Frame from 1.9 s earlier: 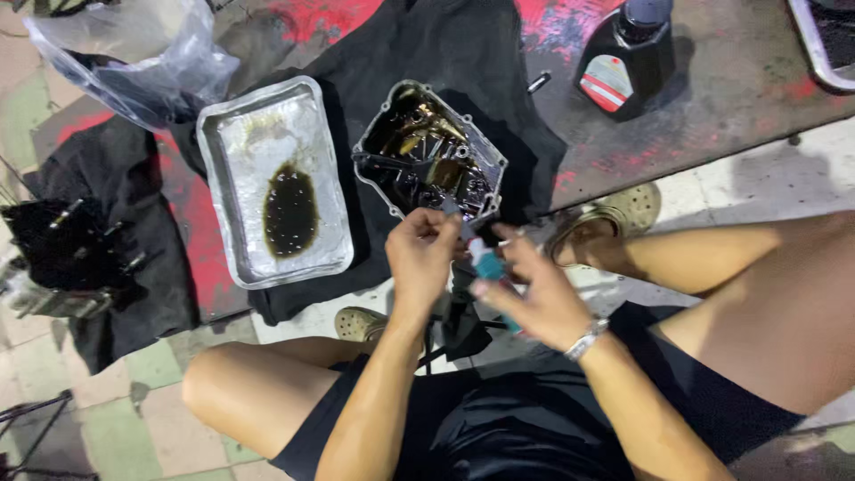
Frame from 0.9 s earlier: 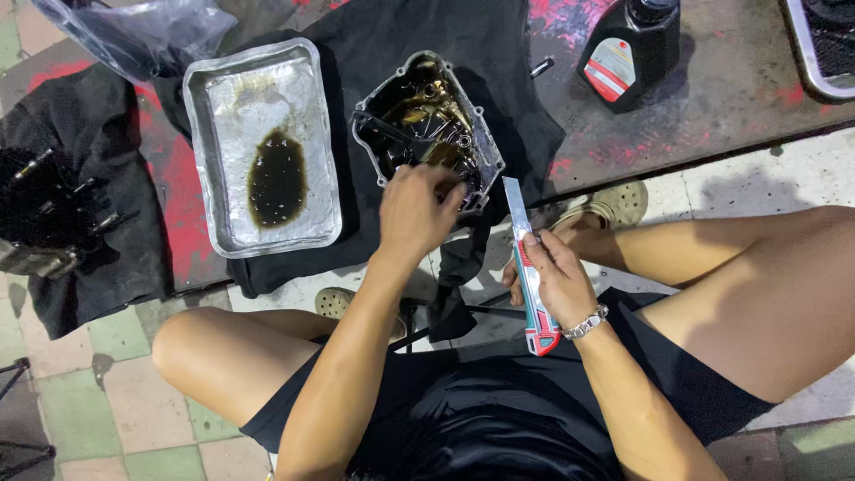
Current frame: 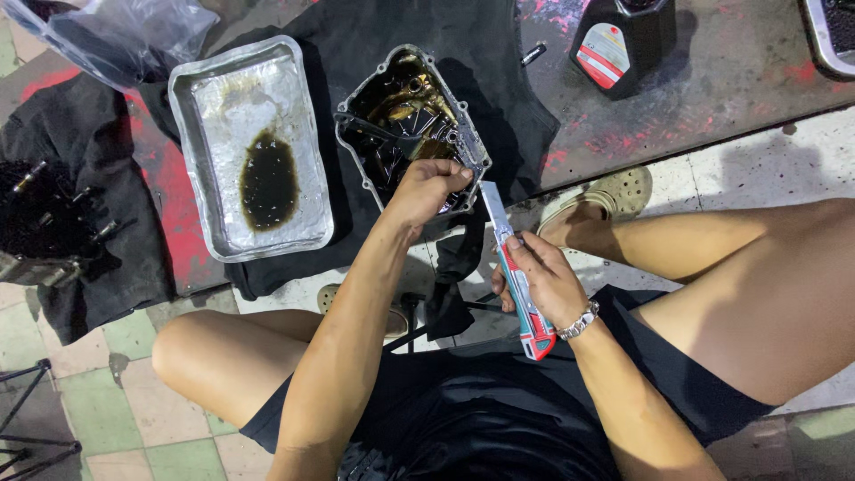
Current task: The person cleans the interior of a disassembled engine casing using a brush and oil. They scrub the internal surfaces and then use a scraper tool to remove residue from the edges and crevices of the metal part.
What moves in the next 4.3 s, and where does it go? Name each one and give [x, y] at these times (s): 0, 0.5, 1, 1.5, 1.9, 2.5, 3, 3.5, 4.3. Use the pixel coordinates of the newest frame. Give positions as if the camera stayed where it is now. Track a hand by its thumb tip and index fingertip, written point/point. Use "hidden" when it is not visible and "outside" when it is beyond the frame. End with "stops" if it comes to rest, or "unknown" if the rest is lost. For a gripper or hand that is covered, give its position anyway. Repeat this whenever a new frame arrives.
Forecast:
oily metal engine casing: [412, 131] [415, 134] [416, 130] [414, 125] [416, 119] [419, 116] [424, 117] stops
teal and red utility knife: [518, 281] [521, 281] [520, 285] [523, 276] [512, 271] [518, 274] [510, 271] [529, 273] [534, 259]
left hand: [472, 174]/[468, 184] [471, 182]/[470, 186] [474, 180]/[474, 182] [367, 162]/[337, 142] [362, 156]/[360, 138] [366, 153]/[366, 134] [370, 153]/[370, 134] stops
right hand: [512, 240]/[500, 257] [511, 241]/[502, 258] [510, 246]/[502, 263] [512, 233]/[502, 247] [500, 225]/[497, 245] [506, 228]/[500, 242] [500, 226]/[500, 247] [521, 227]/[515, 244] [527, 221]/[527, 239]

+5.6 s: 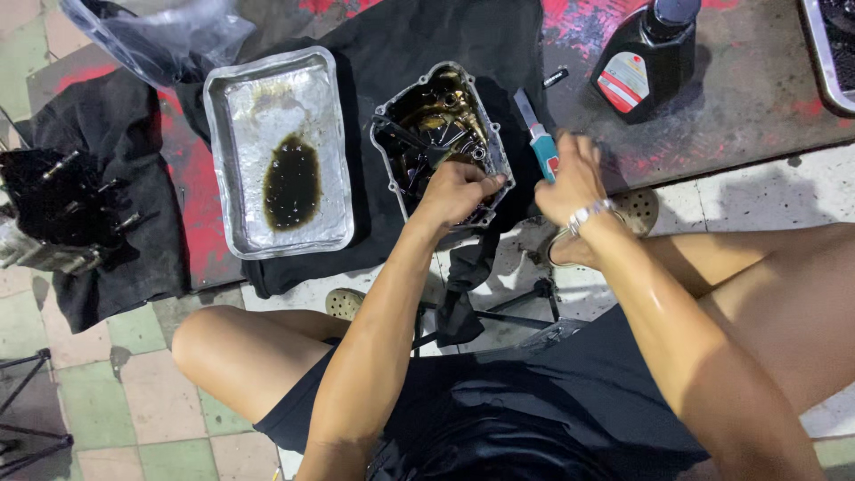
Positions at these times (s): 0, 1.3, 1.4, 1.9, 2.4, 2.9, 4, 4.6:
oily metal engine casing: [441, 144] [436, 151] [432, 158] [443, 159] [463, 156] [454, 166] [447, 147] [453, 154]
teal and red utility knife: [545, 152] [548, 152] [548, 152] [548, 152] [548, 152] [548, 152] [552, 138] [554, 135]
gray gasket strip: hidden [482, 92] [492, 73] [537, 115] stops
left hand: [499, 181]/[485, 193] [490, 110]/[467, 120] [503, 86]/[482, 96] [480, 100]/[471, 105] [496, 188]/[486, 190] [522, 213]/[516, 196] [493, 188]/[490, 176] [518, 195]/[504, 191]
right hand: [549, 182]/[563, 134] [489, 205]/[509, 169] [491, 192]/[509, 171] [503, 172]/[521, 179] [513, 170]/[538, 176] [536, 176]/[537, 192] [549, 163]/[571, 136] [522, 171]/[523, 165]

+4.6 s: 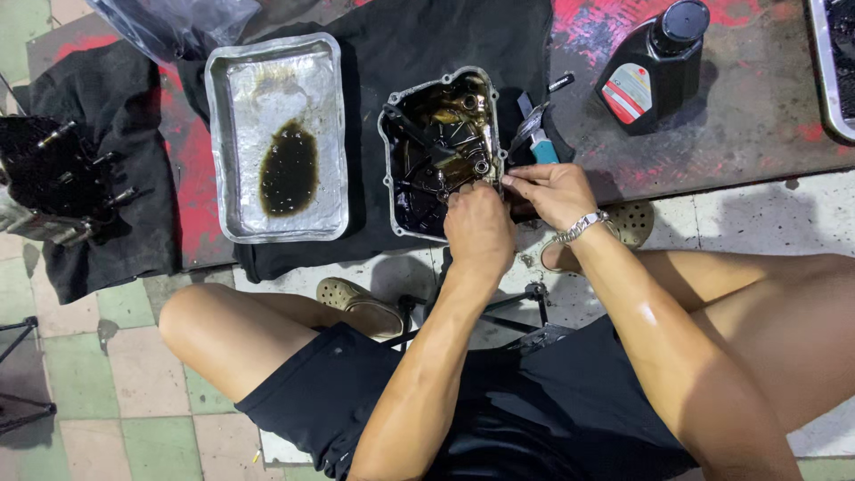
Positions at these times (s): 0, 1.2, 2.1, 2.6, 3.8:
left hand: [500, 205]/[487, 199] [493, 212]/[487, 201] [481, 222]/[469, 219] [490, 157]/[477, 152] [488, 71]/[477, 78]
right hand: [508, 182]/[511, 176] [500, 181]/[509, 177] [496, 182]/[496, 180] [494, 190]/[496, 186] [489, 191]/[497, 189]

